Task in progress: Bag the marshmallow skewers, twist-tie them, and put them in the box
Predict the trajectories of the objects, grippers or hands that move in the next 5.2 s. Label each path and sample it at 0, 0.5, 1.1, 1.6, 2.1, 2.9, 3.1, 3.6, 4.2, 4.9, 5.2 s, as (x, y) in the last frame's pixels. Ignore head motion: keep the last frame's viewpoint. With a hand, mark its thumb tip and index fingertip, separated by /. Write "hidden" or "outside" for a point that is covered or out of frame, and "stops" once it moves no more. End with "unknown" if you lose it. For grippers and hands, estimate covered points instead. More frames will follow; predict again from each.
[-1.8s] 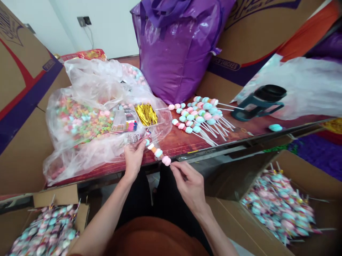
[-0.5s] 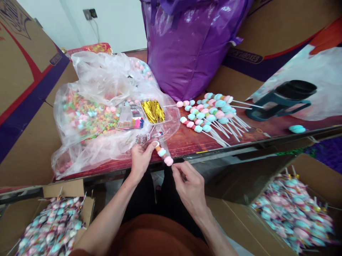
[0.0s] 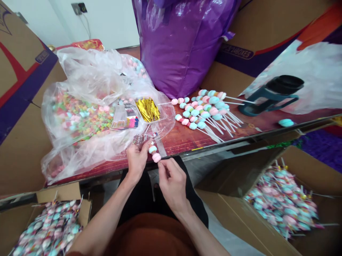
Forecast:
marshmallow skewer with pink bottom piece: (153, 150) (162, 143) (165, 138) (165, 138) (166, 137) (154, 157) (154, 152) (146, 153) (143, 156) (148, 154) (145, 152)
clear printed candy bag: (143, 142) (126, 138) (144, 153) (143, 155) (137, 143) (136, 147) (135, 143) (130, 140) (133, 141) stops
left hand: (152, 141)/(151, 139) (129, 134)/(132, 137) (135, 150)/(137, 153) (135, 148)/(136, 152) (124, 136)/(125, 142) (122, 138)/(124, 143) (122, 140)/(125, 142) (137, 143)/(138, 143) (135, 142)/(137, 143) (137, 143)/(140, 146) (140, 144)/(142, 146)
right hand: (162, 163)/(158, 170) (176, 153)/(173, 156) (152, 156)/(150, 164) (159, 153)/(160, 166) (180, 143)/(179, 146) (174, 167)/(171, 170) (170, 163)/(168, 168) (163, 165)/(158, 168) (155, 166)/(155, 173) (167, 159)/(164, 167) (161, 161)/(157, 166)

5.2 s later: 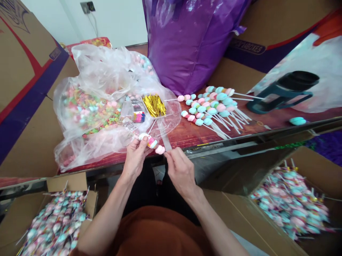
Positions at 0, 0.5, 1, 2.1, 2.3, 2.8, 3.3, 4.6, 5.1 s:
marshmallow skewer with pink bottom piece: (152, 144) (150, 144) (150, 144) (154, 144) (154, 144) (150, 144) (148, 141) (141, 140) (120, 129)
clear printed candy bag: (141, 136) (141, 134) (141, 136) (150, 135) (150, 138) (147, 140) (146, 139) (139, 138) (118, 127)
left hand: (148, 136)/(149, 139) (147, 136)/(149, 137) (149, 138)/(150, 139) (161, 144)/(164, 147) (150, 137)/(155, 141) (150, 137)/(151, 140) (153, 139)/(155, 142) (147, 141)/(151, 145) (132, 137)/(138, 134)
right hand: (167, 153)/(163, 158) (161, 155)/(160, 163) (160, 159)/(156, 144) (160, 154)/(162, 152) (160, 155)/(162, 161) (157, 154)/(158, 162) (154, 149)/(158, 162) (152, 154)/(151, 163) (136, 140)/(140, 152)

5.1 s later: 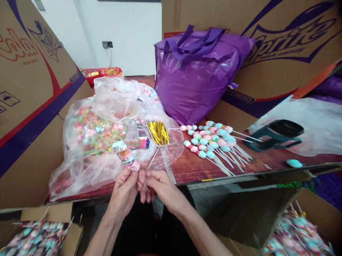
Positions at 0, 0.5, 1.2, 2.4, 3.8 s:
marshmallow skewer with pink bottom piece: (127, 158) (127, 148) (134, 148) (146, 149) (163, 160)
clear printed candy bag: (126, 156) (127, 146) (134, 146) (146, 147) (163, 158)
gold twist tie: hidden hidden hidden (139, 163) (159, 175)
left hand: (140, 170)/(145, 166) (130, 160)/(130, 163) (134, 162)/(134, 165) (145, 162)/(141, 165) (164, 176)/(158, 175)
right hand: (141, 171)/(144, 186) (161, 135)/(159, 135) (160, 133)/(159, 133) (149, 161)/(149, 166) (167, 181)/(158, 176)

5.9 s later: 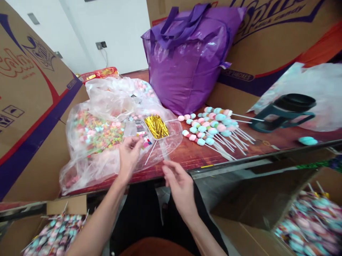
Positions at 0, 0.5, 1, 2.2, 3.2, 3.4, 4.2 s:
marshmallow skewer with blue bottom piece: (197, 139) (197, 139) (197, 139) (180, 171) (149, 158) (143, 156) (133, 144)
clear printed candy bag: (139, 142) (159, 166) (166, 165) (158, 161) (148, 157) (143, 157) (131, 142)
left hand: (142, 139)/(142, 141) (155, 163)/(154, 162) (161, 159)/(153, 164) (148, 154)/(147, 158) (157, 162)/(158, 162) (154, 162)/(157, 161) (136, 155)/(135, 158)
right hand: (164, 168)/(162, 164) (166, 167)/(166, 173) (182, 164)/(188, 179) (204, 184)/(199, 185) (167, 180)/(167, 187) (161, 172)/(158, 175) (163, 130)/(160, 132)

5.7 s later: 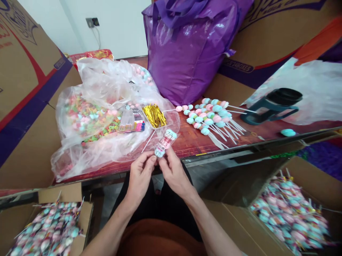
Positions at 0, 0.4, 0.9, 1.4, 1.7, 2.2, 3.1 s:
marshmallow skewer with blue bottom piece: (165, 144) (157, 140) (160, 145) (174, 146) (272, 169) hidden hidden
clear printed candy bag: (166, 142) (157, 139) (160, 143) (174, 144) (273, 167) hidden hidden
gold twist tie: (158, 158) (154, 154) (160, 162) (176, 162) (260, 183) hidden hidden
clear printed candy bag: hidden hidden hidden (131, 125) (133, 124) (137, 122) (159, 146)
left hand: (157, 156)/(157, 157) (157, 151)/(153, 158) (154, 150)/(161, 155) (182, 165)/(184, 173) (146, 122)/(147, 122) (135, 118)/(135, 123) (151, 142)/(148, 148)
right hand: (159, 155)/(156, 152) (161, 160)/(154, 157) (166, 155)/(163, 159) (178, 173)/(174, 179) (249, 184)/(248, 187) (201, 162)/(198, 161) (168, 143)/(166, 157)

